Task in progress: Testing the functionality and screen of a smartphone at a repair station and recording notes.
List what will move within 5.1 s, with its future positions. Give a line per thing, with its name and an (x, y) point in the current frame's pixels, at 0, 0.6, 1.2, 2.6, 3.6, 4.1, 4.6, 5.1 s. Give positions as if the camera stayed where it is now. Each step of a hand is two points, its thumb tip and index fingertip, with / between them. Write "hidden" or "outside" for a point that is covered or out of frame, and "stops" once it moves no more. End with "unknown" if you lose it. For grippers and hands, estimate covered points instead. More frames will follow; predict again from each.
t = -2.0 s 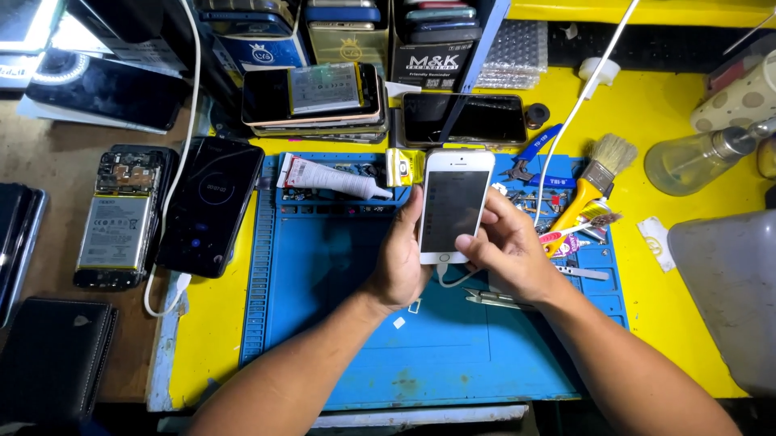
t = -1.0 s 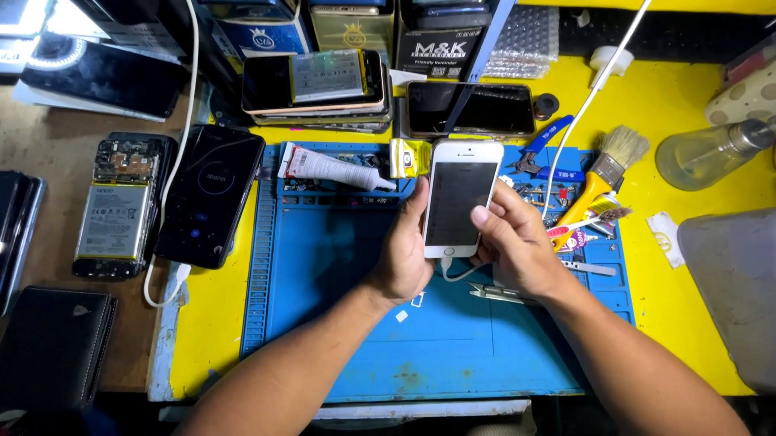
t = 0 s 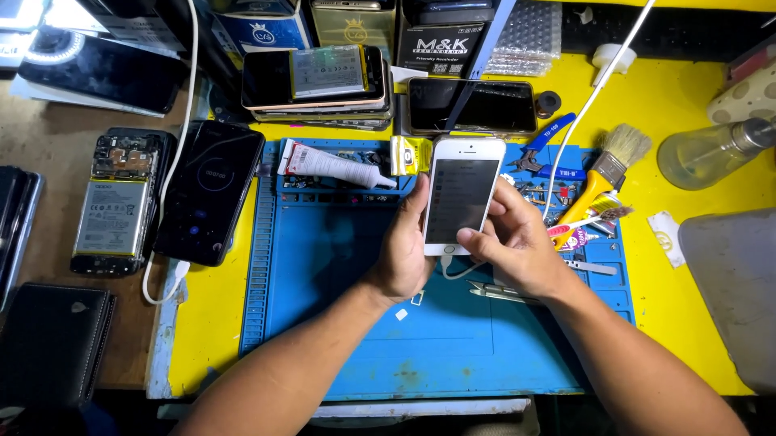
white smartphone: (462, 197) (462, 196) (463, 196) (460, 194) (461, 194) (463, 195) (477, 209) (475, 208)
left hand: (427, 179)/(478, 171) (426, 180)/(477, 170) (430, 178)/(481, 171) (424, 177)/(491, 197) (426, 177)/(493, 205) (425, 173)/(486, 179) (445, 192)/(510, 217) (442, 184)/(510, 206)
right hand: (458, 234)/(450, 191) (461, 227)/(449, 189) (461, 230)/(450, 195) (450, 257)/(455, 181) (447, 250)/(458, 180) (457, 232)/(454, 182) (514, 197)/(477, 186) (473, 235)/(466, 202)

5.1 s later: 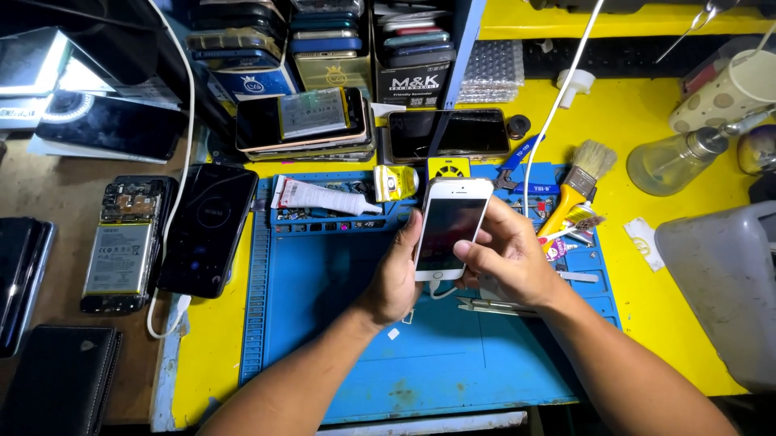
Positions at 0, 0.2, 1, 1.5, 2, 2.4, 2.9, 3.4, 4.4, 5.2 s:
white smartphone: (451, 230) (449, 229) (441, 223) (435, 219) (437, 219) (436, 219) (445, 222) stops
left hand: (418, 211)/(482, 227) (417, 214)/(473, 217) (401, 204)/(466, 217) (394, 203)/(469, 222) (395, 207)/(468, 226) (399, 207)/(469, 227) unknown
right hand: (452, 255)/(443, 226) (449, 251)/(444, 229) (438, 269)/(435, 203) (433, 272)/(441, 202) (431, 273)/(440, 202) (433, 277)/(437, 201) (446, 255)/(437, 209) stops

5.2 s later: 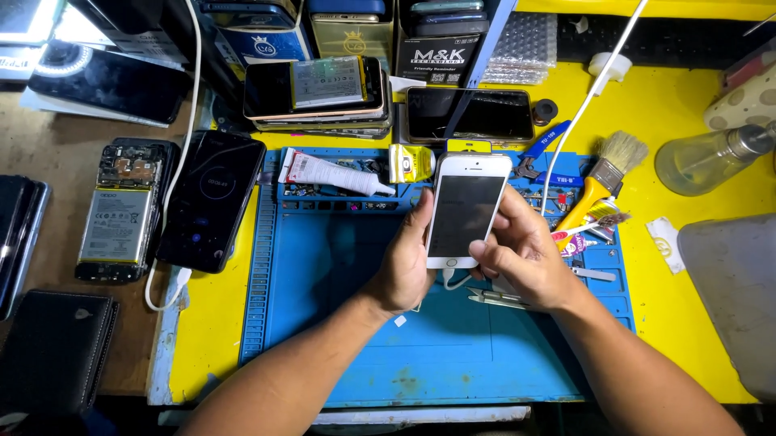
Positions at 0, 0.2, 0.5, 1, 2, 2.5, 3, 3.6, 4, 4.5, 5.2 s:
white smartphone: (466, 212) (465, 211) (464, 211) (475, 215) (464, 203) (469, 204) (477, 215) (442, 186) (458, 203) (460, 207) (475, 187)
left hand: (433, 195)/(493, 198) (431, 197)/(491, 199) (431, 197)/(491, 200) (439, 198)/(506, 231) (430, 188)/(491, 195) (435, 191)/(493, 197) (443, 192)/(504, 239) (399, 170)/(476, 199) (419, 184)/(445, 151) (411, 191)/(440, 170) (435, 222)/(423, 139)
right hand: (472, 246)/(456, 199) (471, 245)/(458, 200) (471, 245)/(458, 202) (496, 219)/(475, 189) (472, 240)/(457, 196) (471, 222)/(459, 202) (501, 198)/(470, 213) (468, 230)/(464, 171) (454, 248)/(451, 174) (452, 251)/(450, 170) (468, 226)/(468, 163)

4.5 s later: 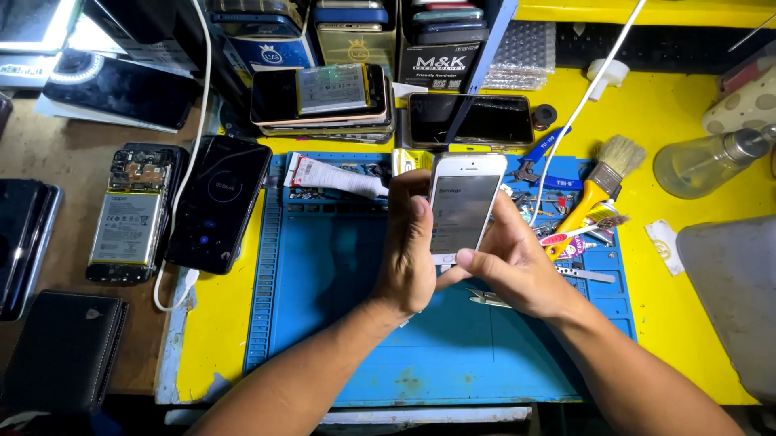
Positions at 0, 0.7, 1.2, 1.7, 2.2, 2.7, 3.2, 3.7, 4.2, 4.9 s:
white smartphone: (463, 211) (478, 191) (472, 207) (465, 208) stops
left hand: (415, 195)/(443, 174) (439, 225)/(427, 144) (446, 248)/(444, 168) (435, 242)/(433, 166) (435, 243)/(434, 167) (434, 245)/(435, 167) (431, 247)/(428, 161) (429, 249)/(421, 155) (429, 253)/(424, 155) (435, 252)/(425, 157)
right hand: (456, 253)/(453, 175) (471, 229)/(470, 167) (490, 213)/(457, 189) (465, 242)/(454, 186) (466, 233)/(451, 194) (476, 225)/(451, 198) (463, 243)/(452, 202) (458, 255)/(457, 185) stops

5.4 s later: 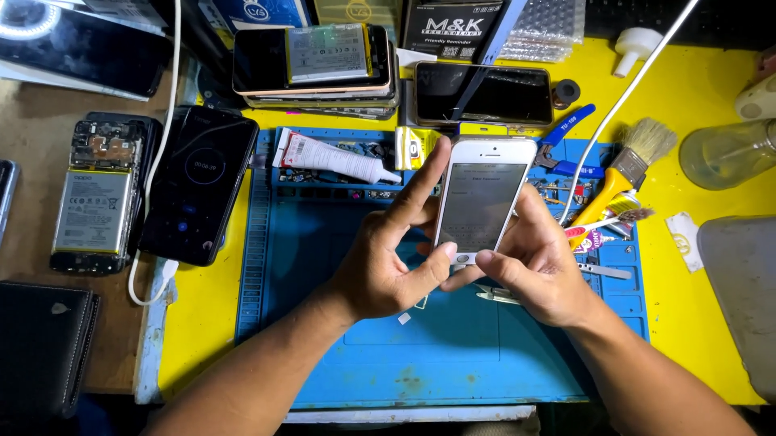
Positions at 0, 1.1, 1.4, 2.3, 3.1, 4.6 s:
left hand: (454, 252)/(440, 143) (445, 255)/(441, 147) (447, 257)/(441, 149) (443, 256)/(441, 149) (438, 258)/(442, 147) (449, 247)/(444, 147)
right hand: (479, 259)/(477, 181) (484, 244)/(477, 181) (483, 248)/(475, 186) (491, 239)/(476, 189) (479, 257)/(474, 191) (481, 260)/(477, 183)

